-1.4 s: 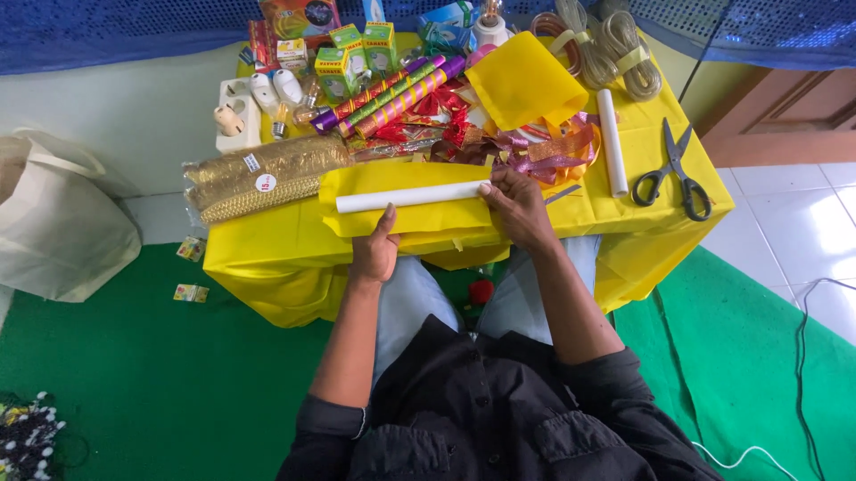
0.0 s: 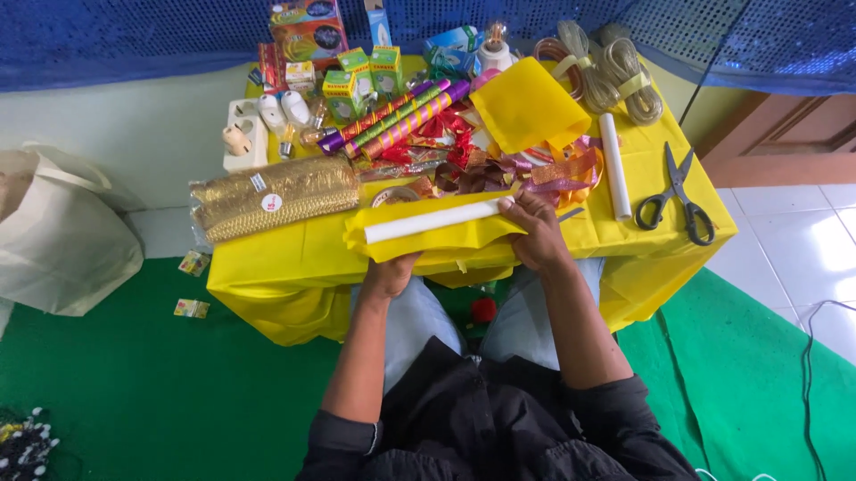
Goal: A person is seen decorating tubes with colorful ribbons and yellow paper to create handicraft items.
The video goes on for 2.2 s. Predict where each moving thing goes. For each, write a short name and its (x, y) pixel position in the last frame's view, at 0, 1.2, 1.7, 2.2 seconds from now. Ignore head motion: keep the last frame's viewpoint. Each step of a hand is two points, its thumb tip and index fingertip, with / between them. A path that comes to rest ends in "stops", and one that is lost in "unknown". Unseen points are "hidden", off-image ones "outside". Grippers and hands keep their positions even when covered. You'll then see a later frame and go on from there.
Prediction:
white tube: (439, 218) (420, 225) (418, 226) (407, 221)
yellow paper strip: (433, 234) (420, 247) (415, 239) (406, 229)
left hand: (420, 258)/(411, 227) (428, 236)/(413, 215) (431, 238)/(423, 218) (418, 232)/(410, 212)
right hand: (505, 200)/(505, 198) (489, 218)/(484, 210) (488, 226)/(483, 211) (519, 219)/(481, 211)

